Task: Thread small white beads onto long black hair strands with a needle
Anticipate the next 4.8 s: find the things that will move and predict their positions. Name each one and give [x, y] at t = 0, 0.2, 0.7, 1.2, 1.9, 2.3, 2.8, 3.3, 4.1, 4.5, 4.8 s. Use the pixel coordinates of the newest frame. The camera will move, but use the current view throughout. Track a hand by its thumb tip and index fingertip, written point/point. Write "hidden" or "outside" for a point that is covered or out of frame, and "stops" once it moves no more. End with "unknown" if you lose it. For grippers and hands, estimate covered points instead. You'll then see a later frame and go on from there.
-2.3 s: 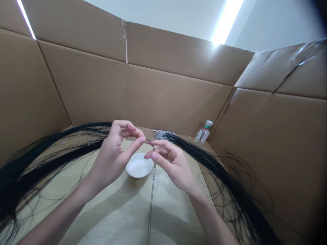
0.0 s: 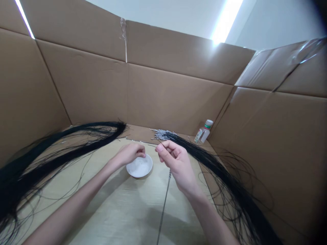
black strand with white beads: [170, 175] [171, 177] [176, 193] [178, 200] [178, 200] [179, 200] [177, 200] [175, 191] [174, 176] [168, 178] [163, 176]
small white bead: hidden hidden [154, 152] [155, 154] [155, 154] [156, 154] [158, 152] [158, 149] [152, 144] [149, 140] [148, 139]
left hand: [148, 152]/[145, 155] [147, 142]/[148, 145] [157, 152]/[154, 151] [157, 155]/[154, 155] [157, 155]/[155, 155] [157, 155]/[156, 154] [158, 151]/[158, 152] [160, 151]/[159, 148] [154, 144]/[151, 146] [151, 140]/[147, 141] [150, 139]/[146, 138]
right hand: [157, 145]/[159, 156] [156, 147]/[156, 155] [162, 155]/[159, 157] [163, 159]/[162, 164] [165, 160]/[162, 164] [164, 160]/[162, 164] [162, 157]/[160, 161] [162, 151]/[161, 155] [175, 144]/[163, 154] [170, 144]/[163, 146] [174, 144]/[168, 145]

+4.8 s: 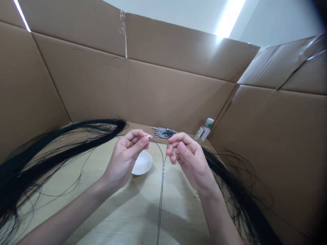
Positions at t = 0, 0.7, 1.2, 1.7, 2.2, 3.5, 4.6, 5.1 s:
black strand with white beads: [163, 175] [163, 183] [166, 184] [166, 188] [166, 188] [167, 190] [158, 188] [150, 186]
small white bead: [149, 137] [156, 145] [159, 149] [159, 149] [159, 148] [159, 149] hidden hidden
left hand: [150, 137]/[146, 136] [158, 146]/[155, 145] [159, 150]/[156, 150] [160, 149]/[156, 150] [160, 149]/[157, 150] [161, 149]/[156, 150] [156, 151]/[149, 142] [148, 147]/[149, 148]
right hand: [175, 142]/[169, 143] [164, 150]/[168, 158] [162, 154]/[167, 163] [162, 157]/[164, 163] [162, 155]/[163, 163] [162, 155]/[162, 163] [158, 149]/[156, 154] [156, 151]/[154, 155]

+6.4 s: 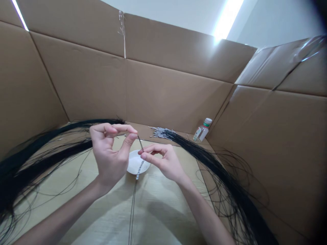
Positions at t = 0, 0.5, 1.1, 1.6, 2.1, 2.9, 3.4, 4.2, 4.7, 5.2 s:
black strand with white beads: [139, 171] [127, 159] [124, 144] [136, 145] [137, 144] [142, 162] [154, 163] [168, 170] [176, 182] [177, 183]
small white bead: hidden hidden [110, 126] [128, 135] [132, 139] hidden hidden hidden hidden hidden
left hand: [135, 132]/[117, 135] [114, 115]/[84, 126] [89, 104]/[61, 105] [112, 114]/[94, 110] [117, 116]/[101, 113] [138, 134]/[128, 127] [144, 136]/[143, 129] [147, 148]/[145, 152] [142, 151]/[140, 153] [139, 155]/[142, 157]
right hand: [139, 155]/[140, 156] [135, 152]/[112, 170] [135, 159]/[135, 170] [144, 154]/[138, 159] [141, 151]/[138, 158] [142, 150]/[143, 138] [150, 144]/[151, 144] [158, 143]/[156, 146] [164, 143]/[162, 147] [163, 143]/[161, 147]

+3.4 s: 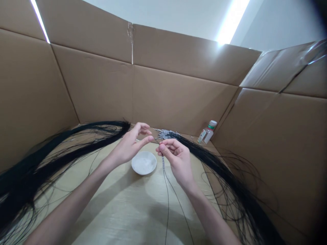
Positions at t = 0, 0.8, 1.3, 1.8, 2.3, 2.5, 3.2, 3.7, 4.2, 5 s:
black strand with white beads: [163, 163] [176, 170] [185, 181] [186, 182] [185, 180] [185, 187] [188, 182] [189, 183] [188, 183] [193, 194]
left hand: [152, 137]/[150, 131] [154, 150]/[152, 153] [149, 152]/[148, 154] [146, 156]/[149, 158] [154, 150]/[153, 150] [159, 150]/[159, 150] [156, 149]/[154, 141] [145, 154]/[148, 154] [152, 170]/[149, 167] [165, 148]/[165, 146]
right hand: [159, 145]/[160, 145] [166, 144]/[165, 147] [172, 144]/[171, 148] [171, 144]/[170, 148] [172, 145]/[170, 148] [171, 148]/[170, 151] [176, 148]/[175, 151] [177, 147]/[176, 151] [176, 147]/[175, 150] [174, 151]/[174, 155]

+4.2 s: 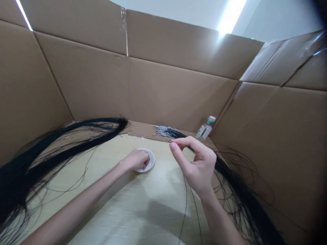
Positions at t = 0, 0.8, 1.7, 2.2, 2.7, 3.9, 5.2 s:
black strand with white beads: [186, 182] [191, 194] [182, 166] [182, 166] [180, 167] [169, 168] [176, 177]
left hand: [150, 167]/[147, 164] [162, 146]/[162, 143] [165, 148]/[164, 148] [164, 147]/[164, 148] [164, 145]/[164, 148] [161, 143]/[165, 146] [162, 148]/[161, 149]
right hand: [173, 144]/[172, 148] [171, 148]/[171, 153] [171, 151]/[169, 157] [171, 151]/[167, 158] [169, 151]/[166, 158] [171, 148]/[169, 157] [160, 152]/[163, 157]

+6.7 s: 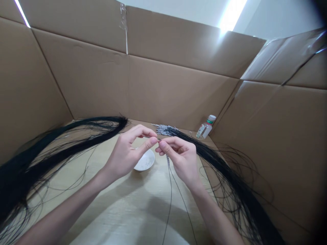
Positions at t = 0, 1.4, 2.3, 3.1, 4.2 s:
black strand with white beads: [168, 161] [178, 168] [184, 191] [182, 186] [165, 169]
small white bead: hidden [154, 143] [160, 149] stops
left hand: [157, 138]/[155, 141] [156, 145]/[153, 144] [161, 153]/[159, 149] [162, 149]/[160, 148] [163, 146]/[161, 148]
right hand: [159, 142]/[157, 145] [165, 144]/[164, 150] [165, 152]/[165, 158] [164, 148]/[162, 154] [164, 151]/[167, 162]

